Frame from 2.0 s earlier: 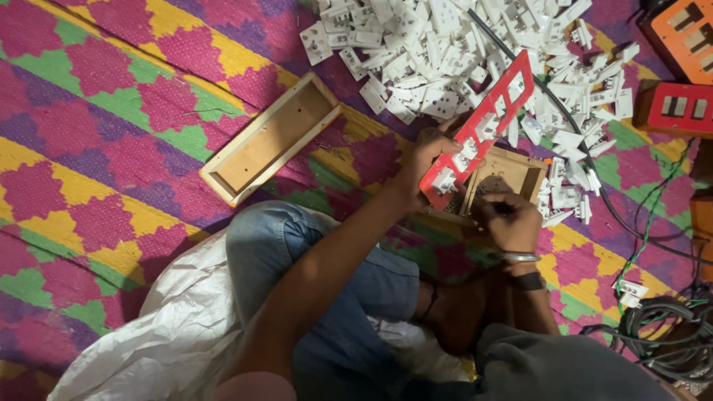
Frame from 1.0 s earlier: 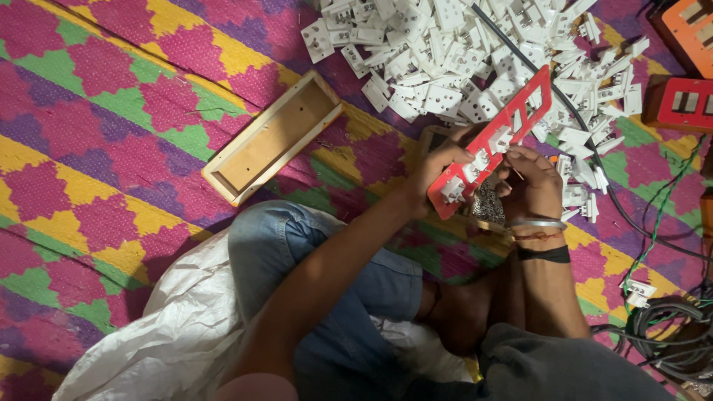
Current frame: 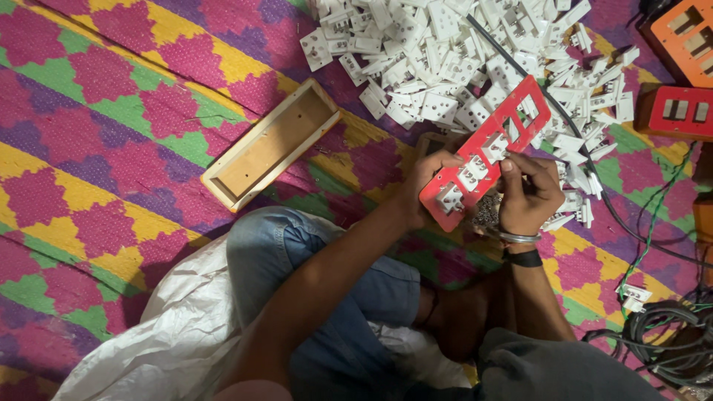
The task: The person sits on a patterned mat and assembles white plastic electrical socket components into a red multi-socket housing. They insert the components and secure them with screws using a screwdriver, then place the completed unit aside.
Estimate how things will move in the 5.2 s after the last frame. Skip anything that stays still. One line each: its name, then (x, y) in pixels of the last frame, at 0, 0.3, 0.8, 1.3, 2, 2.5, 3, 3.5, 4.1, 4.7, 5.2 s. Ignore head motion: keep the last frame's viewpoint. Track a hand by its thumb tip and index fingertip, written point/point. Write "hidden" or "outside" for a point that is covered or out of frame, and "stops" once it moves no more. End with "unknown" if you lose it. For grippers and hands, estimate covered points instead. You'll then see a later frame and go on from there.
red multi-socket faceplate: (486, 153) (480, 155) (443, 165) (458, 167) (445, 170) (425, 176) (411, 178) (420, 176) (450, 142) (458, 127) (445, 104)
left hand: (458, 157)/(485, 167) (449, 159)/(471, 167) (416, 169)/(440, 175) (431, 163)/(448, 170) (412, 178)/(439, 187) (392, 181)/(420, 190) (374, 186)/(402, 161) (387, 181)/(402, 182) (423, 144)/(454, 147) (431, 128)/(454, 133) (421, 106)/(451, 108)
right hand: (507, 163)/(513, 158) (494, 167)/(508, 156) (464, 174)/(471, 170) (477, 175)/(483, 171) (463, 182)/(473, 179) (447, 189)/(453, 181) (433, 193)/(440, 186) (436, 188)/(450, 188) (464, 168)/(483, 130) (465, 154)/(491, 118) (472, 183)/(473, 162)

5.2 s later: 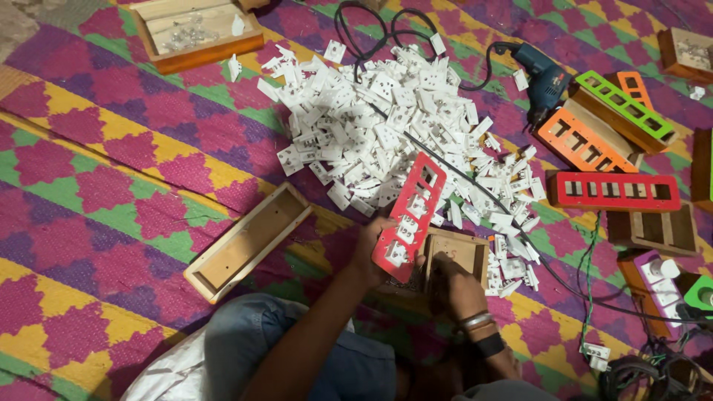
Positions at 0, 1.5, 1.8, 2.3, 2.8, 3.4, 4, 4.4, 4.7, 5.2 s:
red multi-socket faceplate: (410, 217) (432, 234) (426, 240) (418, 250) (414, 255) (353, 233) (342, 233) (355, 233) (365, 252) (361, 257)
narrow white switch module: hidden hidden hidden hidden hidden hidden (464, 227) (427, 252) (406, 259) (386, 252)
left hand: (393, 220)/(415, 220) (414, 245)/(427, 223) (409, 252)/(421, 230) (403, 260)/(415, 236) (401, 273)/(414, 247) (359, 260)/(340, 207) (339, 259)/(328, 204) (343, 252)/(341, 202) (346, 263)/(354, 218) (347, 279)/(352, 226)
right hand: (440, 276)/(438, 259) (447, 225)/(444, 221) (438, 229)/(437, 227) (435, 235)/(441, 234) (434, 242)/(441, 242) (424, 251)/(419, 250) (464, 239)/(474, 226) (418, 261)/(437, 248) (400, 265)/(418, 261) (383, 267)/(391, 257)

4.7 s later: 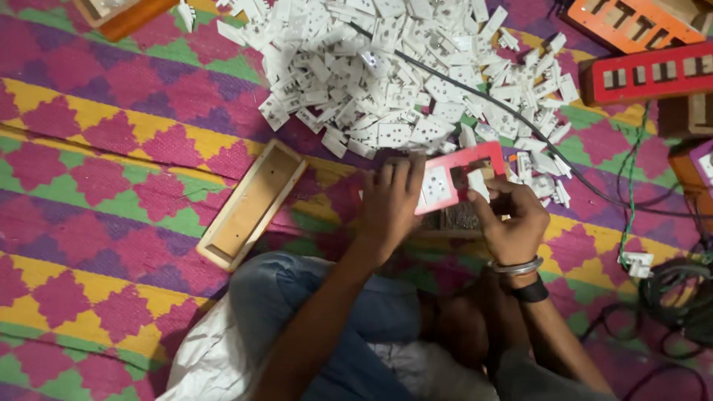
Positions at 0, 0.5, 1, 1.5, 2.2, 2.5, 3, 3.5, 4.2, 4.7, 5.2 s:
red multi-socket faceplate: (433, 185) (431, 191) (409, 161) (411, 169) (421, 183) (423, 184) (424, 172) (414, 163) (438, 183) (446, 190) (448, 191)
narrow white switch module: (478, 185) (456, 181) (428, 149) (433, 157) (446, 174) (449, 174) (447, 160) (438, 149) (464, 176) (472, 183) (475, 185)
left hand: (414, 199)/(418, 153) (419, 213)/(417, 161) (406, 191)/(384, 139) (406, 188)/(394, 143) (405, 202)/(409, 157) (407, 205)/(411, 158) (419, 194)/(408, 148) (413, 182)/(398, 138) (424, 211)/(428, 157) (431, 191)/(438, 158) (436, 193)/(442, 160)
right hand: (473, 192)/(490, 185) (455, 196)/(462, 185) (431, 209)/(436, 202) (420, 225)/(420, 213) (463, 191)/(459, 185) (462, 194)/(463, 190) (468, 174)/(485, 170) (424, 213)/(428, 202) (489, 183)/(487, 177) (480, 173)/(478, 172) (482, 173)/(485, 171)

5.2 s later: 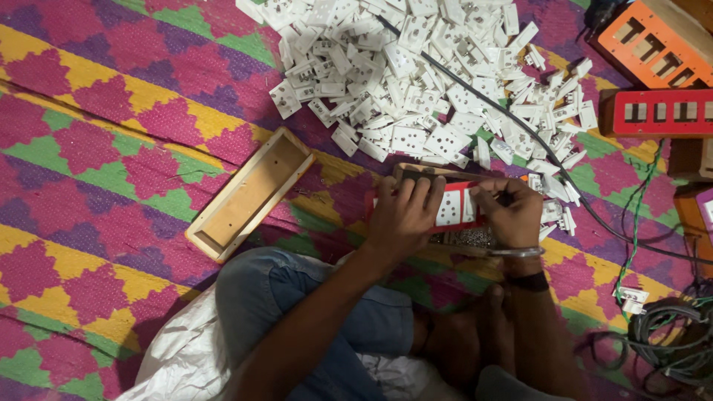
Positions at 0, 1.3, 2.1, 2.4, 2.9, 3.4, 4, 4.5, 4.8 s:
red multi-socket faceplate: (441, 207) (452, 214) (427, 194) (428, 193) (440, 196) (448, 203) (438, 195) stops
narrow white switch module: (469, 205) (474, 204) (450, 168) (452, 165) (463, 172) (472, 180) (458, 165) (460, 165) (464, 166)
left hand: (429, 208)/(438, 175) (453, 246)/(481, 216) (424, 195)/(439, 159) (428, 192)/(439, 154) (431, 200)/(441, 165) (438, 203)/(454, 169) (425, 188)/(459, 188) (430, 192)/(455, 170) (440, 195)/(444, 161)
right hand: (477, 191)/(480, 190) (518, 186)/(504, 182) (464, 226)/(467, 215) (470, 224)/(471, 217) (490, 211)/(488, 207) (492, 192)/(489, 188) (485, 210)/(480, 196) (493, 219)/(481, 196) (477, 229)/(477, 214)

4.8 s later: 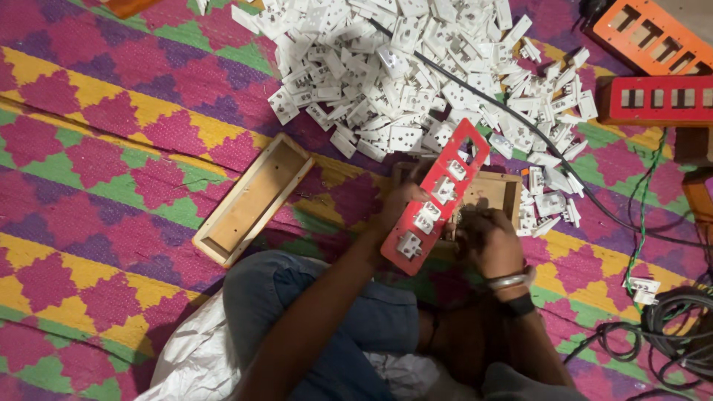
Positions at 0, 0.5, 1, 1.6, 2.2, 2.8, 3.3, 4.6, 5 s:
red multi-socket faceplate: (436, 197) (443, 205) (443, 210) (445, 211) (448, 218) (437, 218) (442, 219) (446, 220) (448, 224)
narrow white switch module: (456, 169) (465, 182) (464, 189) (465, 190) (468, 202) (456, 202) (460, 202) (469, 202) (471, 205)
left hand: (434, 199)/(436, 165) (440, 206)/(453, 170) (444, 216)/(454, 177) (446, 213)/(454, 177) (447, 225)/(458, 189) (441, 211)/(451, 184) (446, 218)/(458, 189) (453, 220)/(463, 189) (447, 224)/(461, 191)
right hand: (470, 230)/(470, 216) (473, 229)/(474, 219) (487, 220)/(486, 212) (466, 226)/(466, 221) (481, 203)/(482, 197) (471, 194)/(471, 187) (478, 184)/(475, 189) (490, 201)/(508, 201) (486, 204)/(509, 202)

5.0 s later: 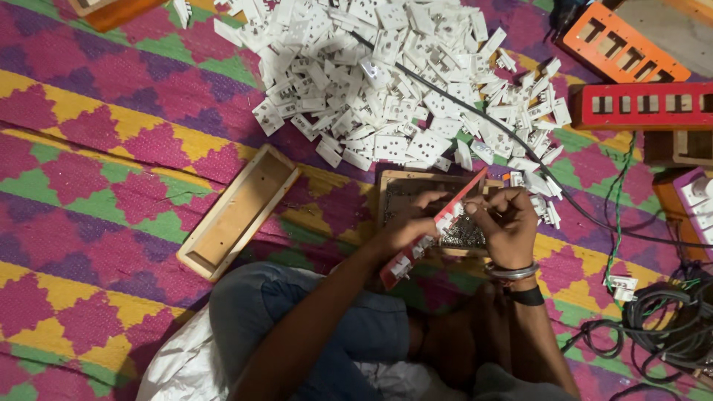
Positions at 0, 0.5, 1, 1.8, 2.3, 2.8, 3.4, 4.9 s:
red multi-socket faceplate: (436, 228) (437, 229) (433, 229) (430, 229) (437, 229) (440, 233) (432, 221) (394, 198)
narrow white switch module: (457, 209) (455, 213) (452, 213) (447, 214) (457, 208) (462, 214) (452, 208) (425, 189)
left hand: (435, 229)/(446, 196) (437, 231)/(448, 198) (436, 226)/(442, 196) (435, 224)/(445, 195) (437, 228)/(446, 198) (443, 236)/(453, 202) (435, 253)/(452, 205) (412, 218)/(406, 161)
right hand: (471, 208)/(492, 206) (469, 208)/(481, 201) (466, 207)/(465, 202) (461, 200)/(464, 201) (475, 195)/(471, 198) (474, 205)/(485, 201) (494, 203)/(486, 206) (456, 186)/(467, 180)

